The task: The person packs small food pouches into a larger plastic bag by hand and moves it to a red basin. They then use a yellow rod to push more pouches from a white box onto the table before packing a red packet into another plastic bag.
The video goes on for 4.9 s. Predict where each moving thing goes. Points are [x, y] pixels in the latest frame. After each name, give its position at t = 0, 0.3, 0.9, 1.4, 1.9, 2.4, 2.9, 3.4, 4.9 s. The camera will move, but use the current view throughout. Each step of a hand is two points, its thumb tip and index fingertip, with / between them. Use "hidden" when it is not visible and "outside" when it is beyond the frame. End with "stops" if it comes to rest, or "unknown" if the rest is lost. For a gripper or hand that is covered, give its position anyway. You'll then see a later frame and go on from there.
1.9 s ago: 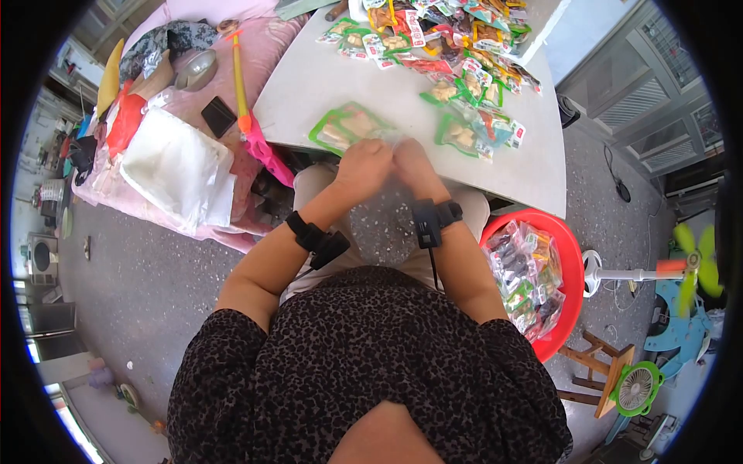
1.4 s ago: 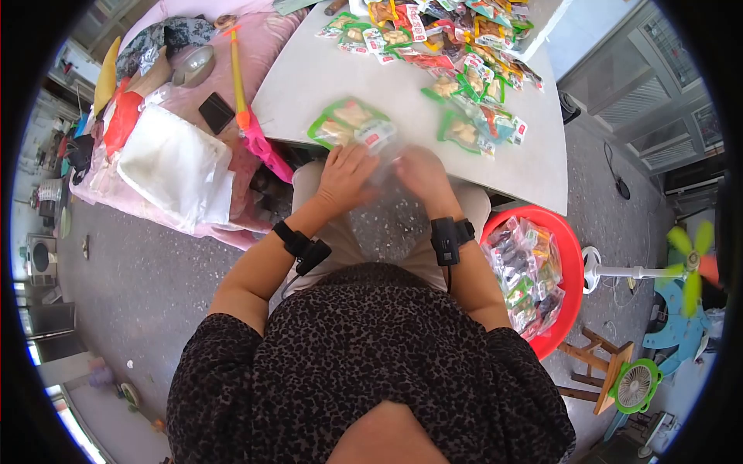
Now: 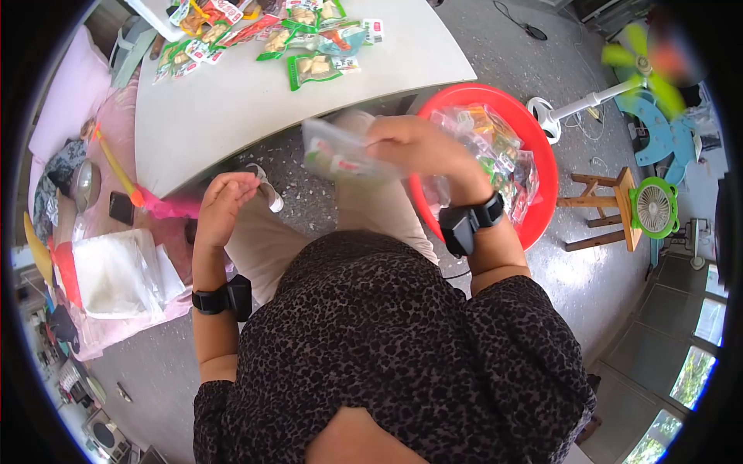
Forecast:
clear zip bag with green pouches: [346, 154] [458, 140] [454, 144] hidden hidden hidden hidden hidden hidden
clear zip bag: hidden hidden hidden hidden hidden [119, 273] [101, 255] [208, 198] [224, 196]
left hand: [232, 181]/[244, 176] [232, 193]/[241, 189] [227, 190]/[236, 184] [225, 194]/[231, 190] [127, 241]/[127, 236] [130, 277]/[132, 279] [109, 260]/[111, 253] [210, 201]/[206, 201] [267, 198]/[256, 192]
right hand: [374, 154]/[367, 148] [485, 136]/[484, 141] [529, 111]/[529, 109] [398, 124]/[397, 120] [344, 147]/[340, 139] [345, 146]/[340, 139] [334, 147]/[329, 139] [246, 179]/[241, 170] [255, 183]/[261, 188]

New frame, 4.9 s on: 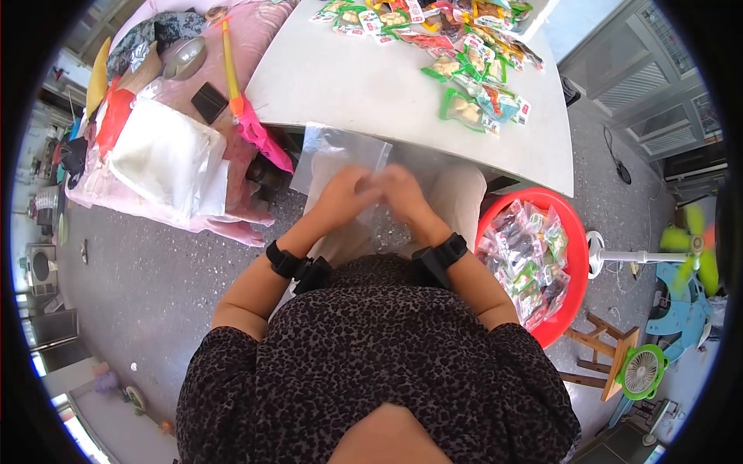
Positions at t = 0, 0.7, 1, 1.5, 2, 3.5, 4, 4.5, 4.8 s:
clear zip bag: [339, 165] [346, 163] [346, 160] [331, 132] [350, 89] [356, 93] [357, 96] [370, 96] [369, 97]
green food pouch: [467, 111] [467, 111] [467, 111] [467, 111] [467, 111] [453, 106] [428, 125] [412, 105] [392, 105]
left hand: [377, 193]/[369, 181] [361, 179]/[364, 183] [364, 178]/[361, 178] [325, 141]/[327, 123] [368, 118]/[369, 108] [392, 112]/[389, 111] [395, 112]/[393, 113] [407, 118]/[402, 117] [407, 120]/[402, 118]
right hand: [374, 173]/[376, 181] [382, 173]/[376, 179] [379, 173]/[376, 179] [368, 149]/[363, 153] [391, 109]/[388, 110] [459, 117]/[461, 112] [453, 120]/[451, 117] [436, 103]/[439, 99] [423, 124]/[432, 115]

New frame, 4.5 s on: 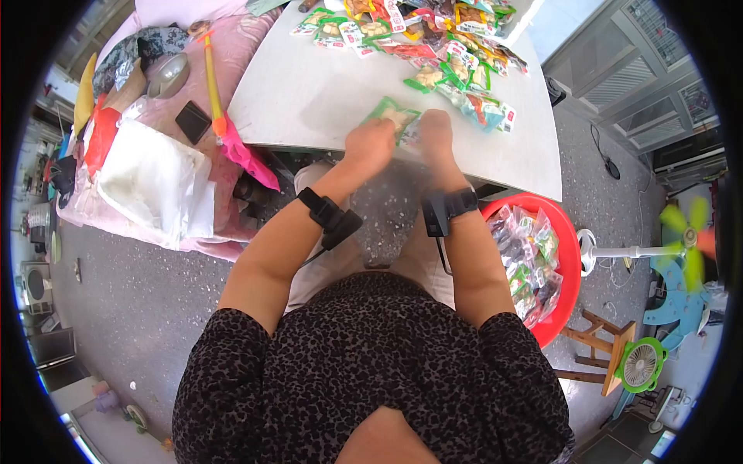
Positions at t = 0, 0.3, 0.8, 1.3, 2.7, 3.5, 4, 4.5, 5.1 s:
green food pouch: [395, 121] [375, 121] [360, 112] stops
green food pouch: [428, 79] [428, 79] [428, 79] [430, 78] [427, 149] [441, 153] [432, 158] [441, 136] [425, 132]
left hand: [390, 134]/[385, 133] [390, 136]/[385, 135] [383, 131]/[379, 131] [382, 131]/[378, 131] [411, 138]/[417, 132] [402, 130]/[408, 134] [415, 151]/[409, 131] [389, 142]/[375, 127] [380, 128]/[375, 129]
right hand: [419, 117]/[422, 112] [407, 139]/[415, 128] [411, 110]/[412, 104] [422, 84]/[422, 85] [449, 153]/[441, 141] [460, 158]/[459, 150] [464, 158]/[449, 147] [460, 149]/[456, 140] [445, 146]/[443, 136]

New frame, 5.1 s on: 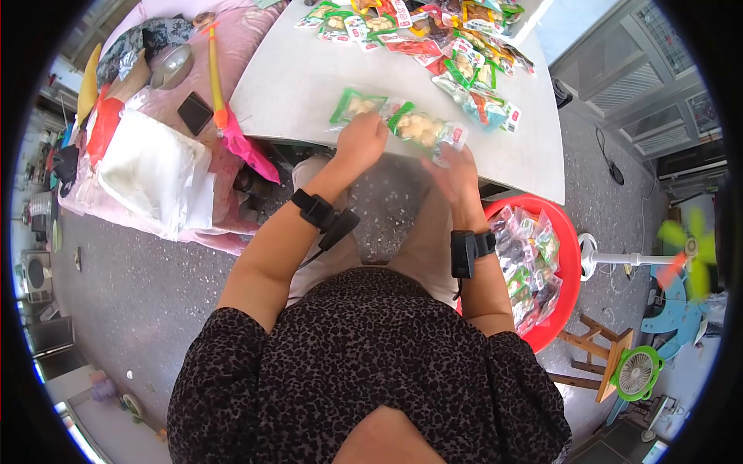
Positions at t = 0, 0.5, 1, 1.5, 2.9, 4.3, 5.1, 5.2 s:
green food pouch: [426, 129] [403, 133] [352, 119] [335, 117] [336, 109] stops
green food pouch: [463, 66] [463, 66] [463, 66] [463, 66] [441, 126] [436, 170] [424, 134] [414, 130]
left hand: [381, 123]/[376, 125] [392, 132]/[387, 131] [383, 134]/[381, 131] [383, 138]/[376, 132] [428, 156]/[429, 118] [409, 147]/[406, 143] [381, 120]/[376, 123] [382, 119]/[377, 120]
right hand: [447, 144]/[444, 134] [414, 149]/[410, 135] [386, 135]/[378, 136] [441, 94]/[445, 92] [434, 127]/[430, 123] [451, 173]/[450, 163] [440, 140]/[440, 131] [430, 137]/[430, 128]

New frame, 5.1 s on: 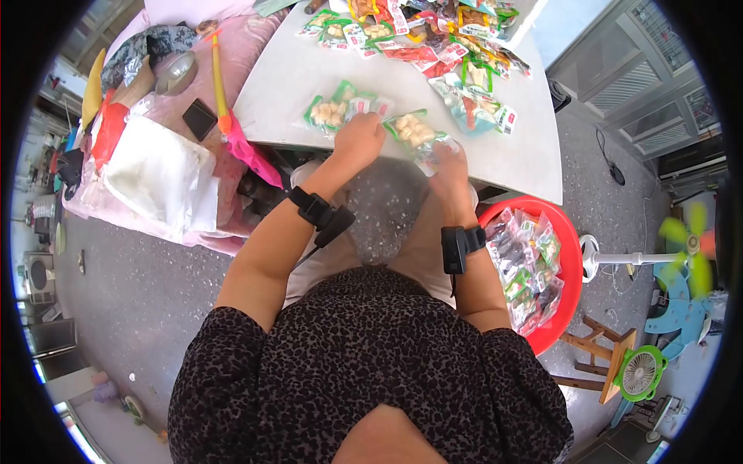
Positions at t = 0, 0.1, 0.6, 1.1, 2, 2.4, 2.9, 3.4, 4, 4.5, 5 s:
clear zip bag: [346, 114] [345, 114] [349, 112] [347, 112] [346, 108] [340, 133] [369, 135] [380, 212] [527, 245] [541, 287] [544, 250]
green food pouch: [420, 137] [410, 134] [365, 109] [360, 103] hidden hidden hidden hidden hidden hidden hidden
left hand: [378, 125]/[374, 127] [379, 123]/[375, 124] [385, 138]/[382, 136] [383, 152]/[381, 146] [325, 108]/[330, 103] [317, 92]/[324, 91] [329, 113]/[336, 109] [364, 186]/[373, 185] [297, 191]/[298, 181] unknown
right hand: [436, 143]/[436, 135] [426, 140]/[426, 131] [374, 136]/[372, 133] [367, 132]/[363, 128] [417, 125]/[428, 110] [386, 99]/[384, 88] [415, 124]/[415, 125] [408, 214]/[412, 208] [535, 243]/[533, 248] [566, 293]/[562, 297] [576, 242]/[573, 241]

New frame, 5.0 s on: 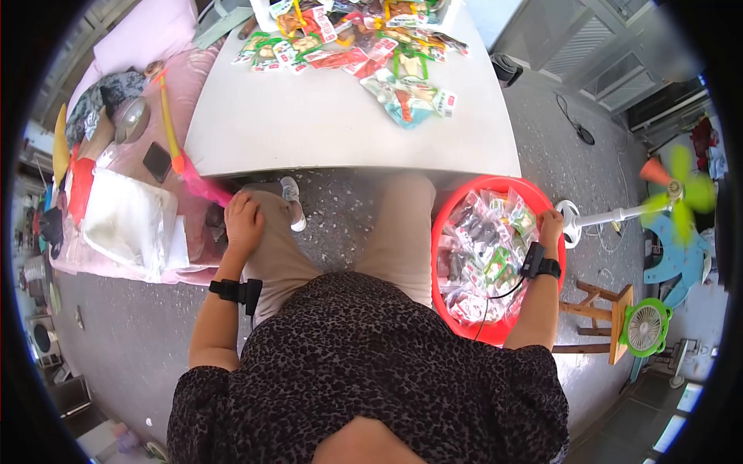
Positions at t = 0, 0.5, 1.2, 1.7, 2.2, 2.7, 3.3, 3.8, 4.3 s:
clear zip bag: hidden hidden hidden [130, 217] [175, 144] [286, 139] [286, 137] [288, 138] [311, 124]
left hand: [258, 213]/[256, 205] [219, 207]/[212, 198] [142, 227]/[143, 231] [128, 227]/[131, 232] [200, 168]/[198, 172] [308, 165]/[303, 167] [321, 159]/[316, 156] [318, 152]/[316, 154] [185, 154]/[175, 150]
right hand: [545, 211]/[542, 211] [411, 188]/[416, 176] [392, 196]/[393, 188] [392, 196]/[393, 187] [367, 184]/[368, 176] [329, 146]/[335, 138] [318, 141]/[317, 139] [329, 137]/[325, 139] [357, 117]/[354, 121]

